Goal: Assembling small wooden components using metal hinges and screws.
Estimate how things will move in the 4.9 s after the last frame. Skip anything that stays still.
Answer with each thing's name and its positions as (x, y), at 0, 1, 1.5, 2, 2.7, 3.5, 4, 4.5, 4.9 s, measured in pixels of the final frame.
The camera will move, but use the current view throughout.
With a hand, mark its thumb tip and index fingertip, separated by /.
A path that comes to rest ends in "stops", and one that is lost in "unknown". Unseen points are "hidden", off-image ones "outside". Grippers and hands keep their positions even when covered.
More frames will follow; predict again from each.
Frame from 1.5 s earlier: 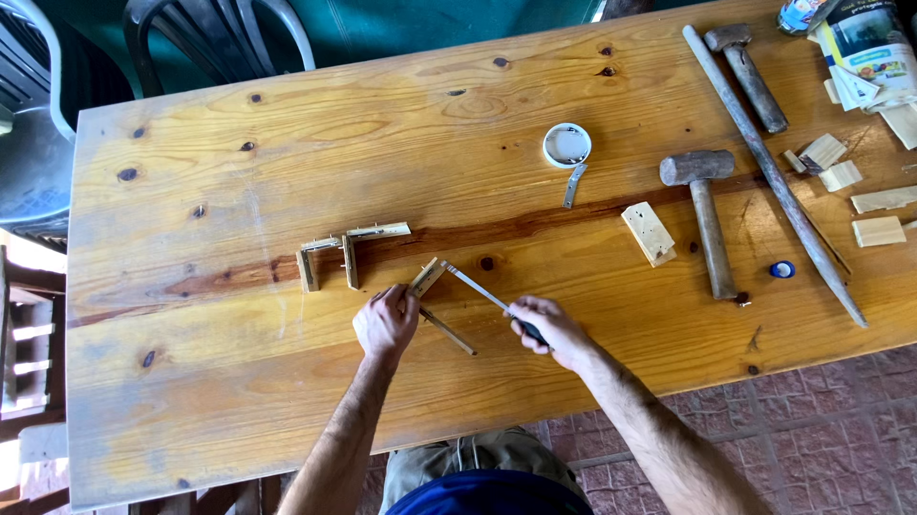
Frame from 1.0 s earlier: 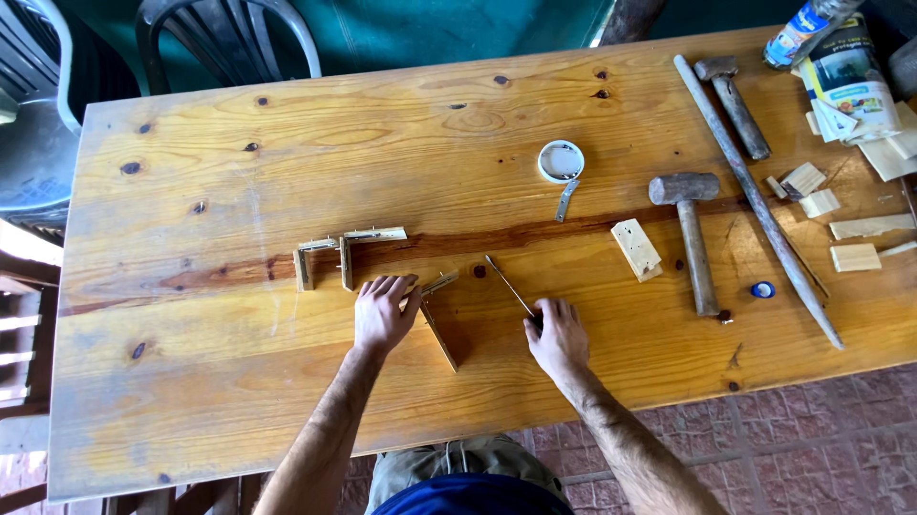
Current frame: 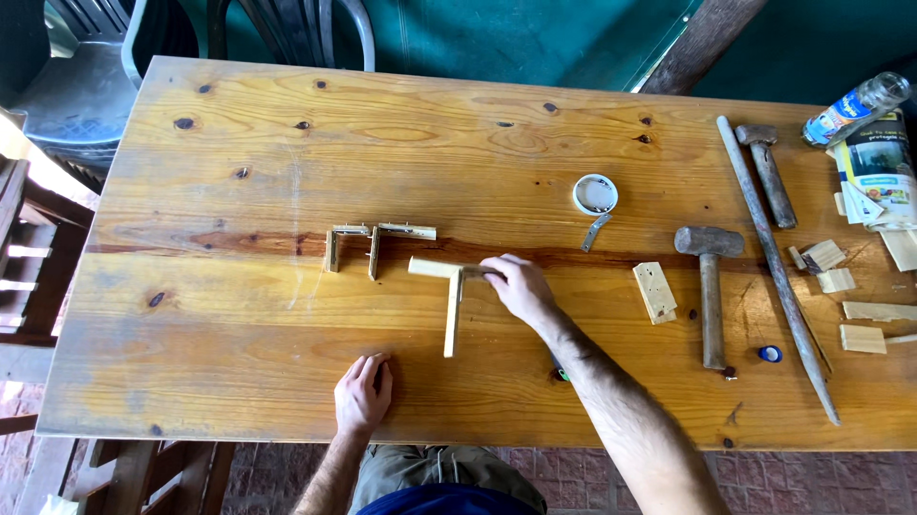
black and green screwdriver: (562, 373) (562, 373) (562, 373) (562, 373) (562, 373) (562, 373) (562, 373) (562, 373) (532, 317)
T-shaped wooden assembly: (454, 283) (446, 236) stops
left hand: (384, 365)/(387, 357) (384, 368)/(387, 360) (394, 356)/(390, 339) (446, 298)/(430, 277) (437, 298)/(432, 278) (439, 301)/(434, 279) (439, 302)/(435, 280) (444, 302)/(433, 277) (427, 328)/(416, 302)
right hand: (483, 275)/(481, 263) (476, 238)/(479, 208) (561, 317)/(570, 302) (545, 335)/(557, 314) (478, 262)/(497, 222) (442, 266)/(449, 228) (437, 285)/(449, 244) (479, 301)/(487, 267) (546, 342)/(543, 328)

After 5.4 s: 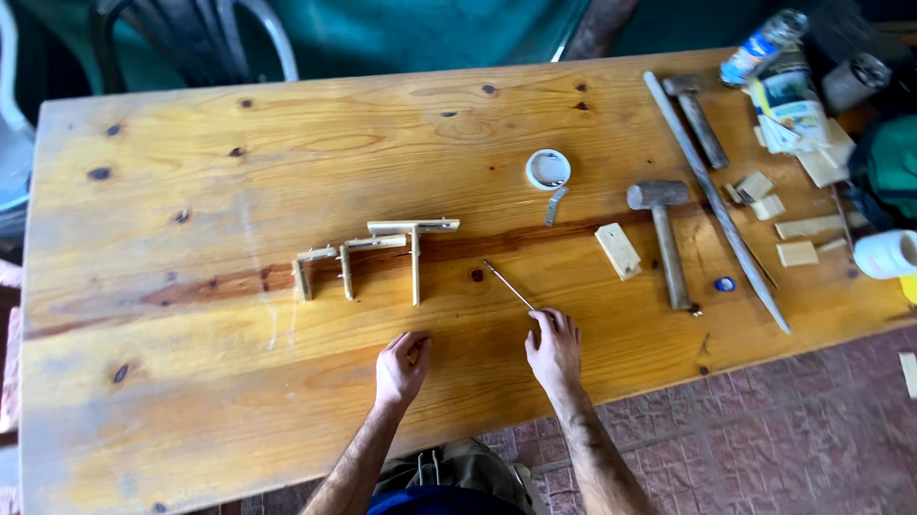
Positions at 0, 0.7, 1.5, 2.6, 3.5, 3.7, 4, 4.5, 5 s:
black and green screwdriver: (524, 302) (563, 275) stops
chipped wooden plate with holes: (618, 249) (618, 249) (622, 241) (532, 266) (509, 298) (506, 298) (505, 299) (520, 273) (520, 273)
rectangular wooden plate with holes: hidden hidden hidden (477, 296) (468, 340) (468, 341) (479, 347) (457, 337) (457, 337)
left hand: (429, 341)/(430, 335) (488, 314)/(493, 311) (554, 286)/(552, 275) (468, 300)/(462, 288) (454, 343)/(443, 324) (453, 343)/(448, 317) (464, 331)/(454, 314) (504, 274)/(502, 265) (537, 232)/(528, 214)
right hand: (534, 332)/(530, 313) (564, 309)/(574, 292) (605, 271)/(623, 242) (527, 286)/(532, 247) (509, 285)/(506, 269) (505, 287)/(500, 270) (500, 298)/(493, 268) (543, 255)/(545, 240) (552, 206)/(553, 191)

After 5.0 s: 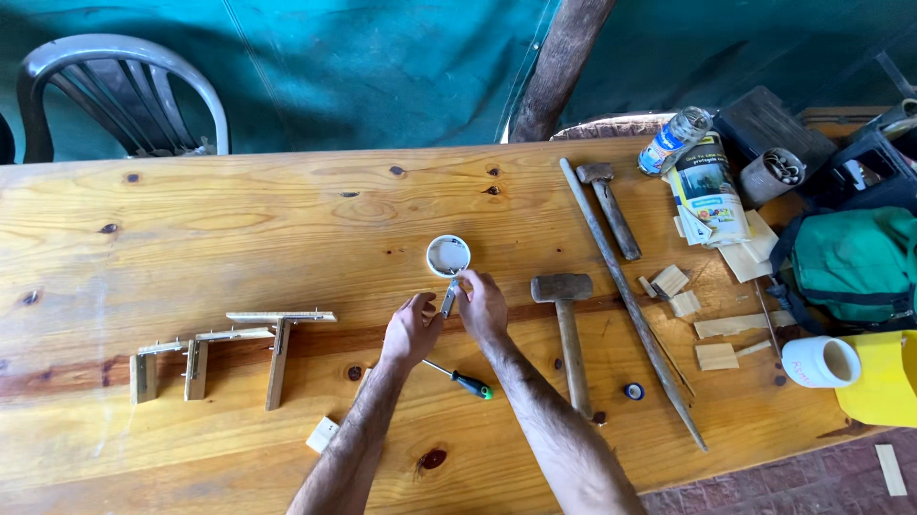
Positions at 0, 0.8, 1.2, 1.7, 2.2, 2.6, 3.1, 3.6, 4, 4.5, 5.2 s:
rectangular wooden plate with holes: (325, 436) (325, 436) (325, 436) (325, 436) (325, 436) (325, 436) (325, 436) (325, 436) (325, 436) (325, 436) (343, 444)
metal angle bracket: (450, 296) (434, 315) (419, 316) (420, 315) (418, 315) (419, 316) (420, 315) (409, 323) (324, 404) (309, 436) (307, 444)
small metal screws: hidden hidden hidden hidden hidden hidden hidden (436, 314) (401, 398) (391, 425) hidden
left hand: (439, 316)/(433, 296) (434, 307)/(432, 300) (421, 316)/(420, 308) (421, 315)/(418, 308) (421, 314)/(418, 308) (421, 314)/(418, 308) (420, 315)/(419, 308) (407, 319)/(406, 312) (319, 402)/(318, 393) (302, 436)/(306, 426) (301, 438)/(302, 428)
right hand: (455, 289)/(455, 275) (458, 281)/(456, 277) (467, 258)/(462, 255) (461, 258)/(461, 249) (458, 244)/(463, 244) (463, 252)/(461, 246) (459, 252)/(461, 249) (439, 317)/(433, 315) (405, 403)/(401, 399) (400, 429)/(396, 420) (356, 460)/(377, 434)

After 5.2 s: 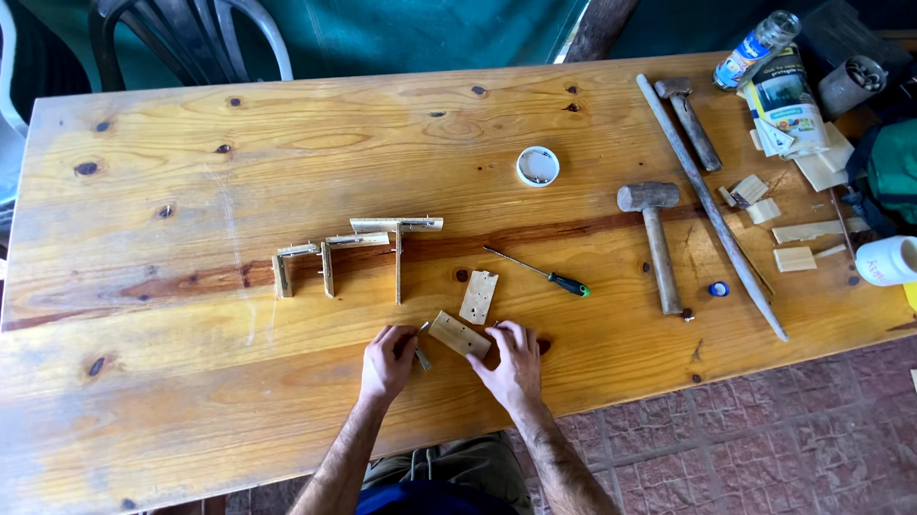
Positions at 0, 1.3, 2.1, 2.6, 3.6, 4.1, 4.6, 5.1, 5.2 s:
metal angle bracket: (418, 345) (416, 350) (417, 353) (418, 351) (420, 353) (420, 355) (420, 360) stops
right hand: (469, 354)/(487, 331) (490, 362)/(486, 348) (477, 366)/(476, 330) (474, 367)/(472, 332) (477, 355)/(480, 344) (497, 347)/(504, 355) (502, 349)/(503, 366) stops

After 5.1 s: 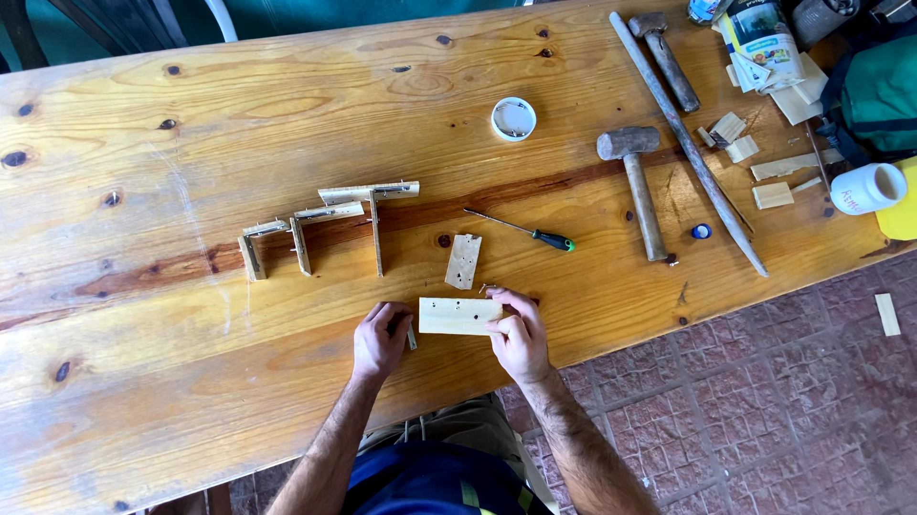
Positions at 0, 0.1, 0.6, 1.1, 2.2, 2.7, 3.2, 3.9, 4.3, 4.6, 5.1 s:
rectangular wooden plate with holes: (460, 316) (459, 317) (456, 302) (459, 306) (459, 309) (442, 301) (436, 295) (436, 296) (438, 293) (437, 292) (433, 282)
metal angle bracket: (411, 332) (412, 333) (412, 332) (428, 328) (443, 331) (444, 331) (436, 328) (438, 332) (438, 329) (438, 332) (438, 319)
left hand: (409, 316)/(409, 311) (409, 317)/(409, 311) (410, 315)/(410, 311) (427, 333)/(421, 321) (439, 339)/(435, 328) (448, 333)/(443, 320) (439, 330)/(433, 314) (443, 334)/(433, 314) (441, 332)/(433, 314) (439, 323)/(431, 321) (449, 311)/(431, 309)
right hand: (490, 311)/(493, 325) (489, 312)/(491, 327) (478, 296)/(480, 291) (481, 286)/(478, 284) (473, 281)/(466, 280) (449, 291)/(448, 280) (445, 304)/(445, 310) (444, 307)/(447, 313) (445, 306)/(447, 312) (444, 308)/(448, 314) (446, 296)/(445, 298)

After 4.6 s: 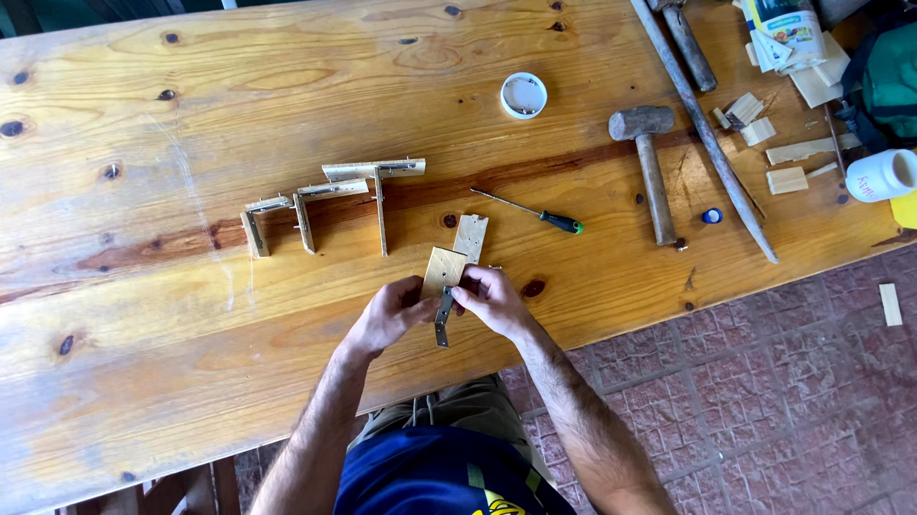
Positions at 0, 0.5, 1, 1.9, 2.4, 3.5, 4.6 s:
rectangular wooden plate with holes: (443, 275) (438, 264) (436, 267) (427, 268) (427, 264) (427, 257) (430, 264)
metal angle bracket: (443, 315) (443, 302) (444, 298) (441, 294) (442, 286) stops
small metal screws: (496, 267) (496, 267) (496, 267) (489, 267) (465, 262) hidden hidden
left hand: (445, 306)/(436, 304) (455, 294)/(436, 292) (442, 286)/(430, 276) (437, 286)/(412, 263) (442, 283)/(418, 259) (442, 284)/(432, 264) (445, 282)/(433, 265)
right hand: (450, 291)/(453, 297) (452, 279)/(450, 281) (526, 208)/(522, 202) (490, 276)/(493, 268) (466, 272)/(460, 264) (440, 271)/(435, 267) (538, 226)/(534, 213)

